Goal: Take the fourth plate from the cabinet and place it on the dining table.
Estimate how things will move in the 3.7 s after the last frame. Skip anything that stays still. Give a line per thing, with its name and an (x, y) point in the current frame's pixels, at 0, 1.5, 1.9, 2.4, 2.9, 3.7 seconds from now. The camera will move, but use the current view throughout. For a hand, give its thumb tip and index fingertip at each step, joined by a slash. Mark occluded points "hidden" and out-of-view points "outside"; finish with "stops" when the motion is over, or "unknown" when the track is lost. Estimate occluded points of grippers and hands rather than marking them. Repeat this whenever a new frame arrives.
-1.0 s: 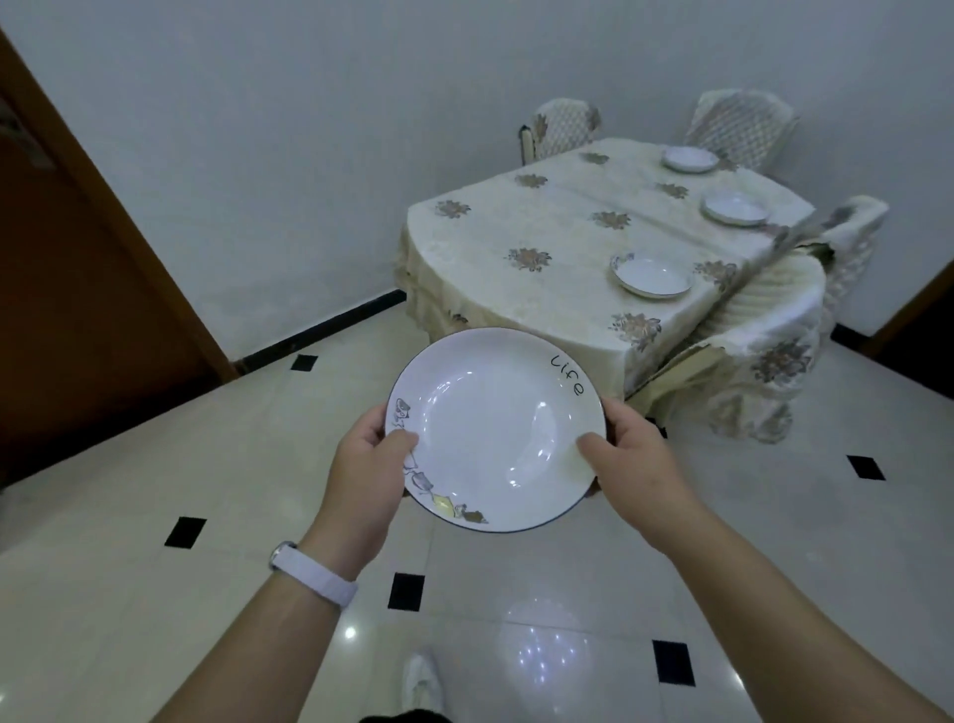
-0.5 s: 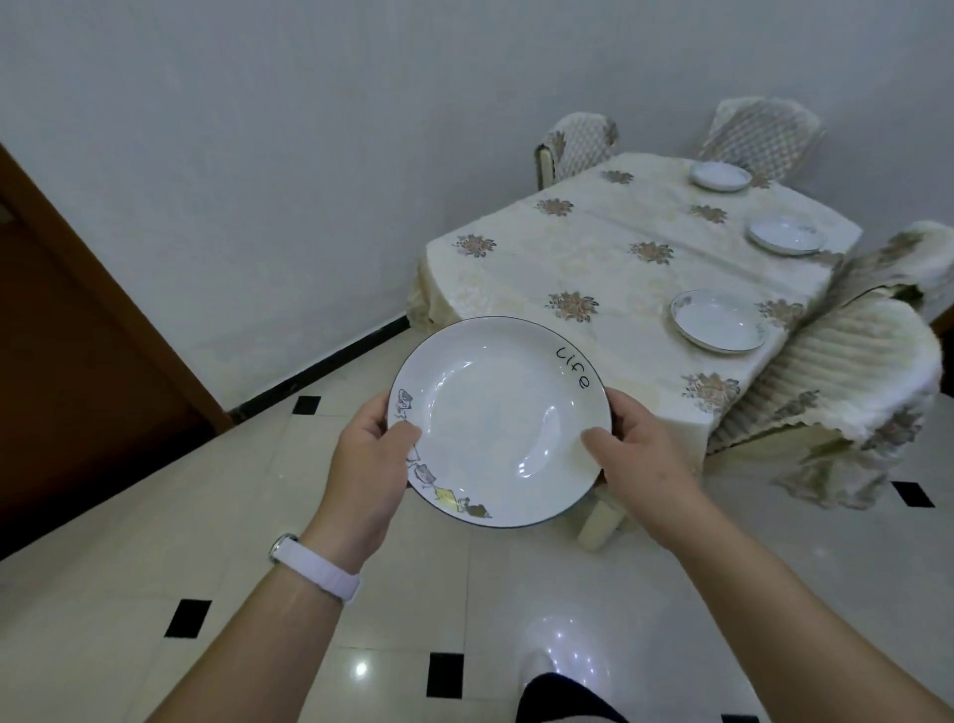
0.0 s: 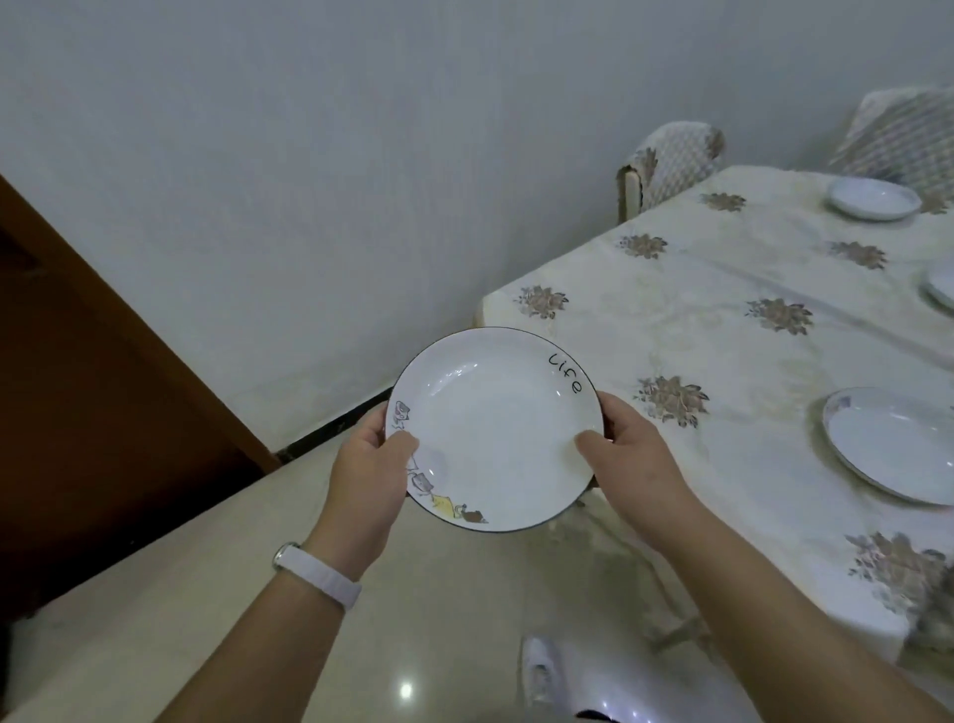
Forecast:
white plate with "Life" lettering: (495, 429) (423, 204) (479, 179) (554, 184) (608, 218) (616, 262)
left hand: (412, 445)/(431, 407) (391, 206)/(401, 186) (450, 173)/(464, 157) (534, 172)/(549, 161) (597, 202)/(612, 202) (612, 237)/(627, 244)
right hand: (587, 443)/(559, 406) (457, 219)/(457, 203) (507, 198)/(511, 183) (566, 208)/(579, 196) (606, 234)/(625, 234) (599, 281)/(615, 291)

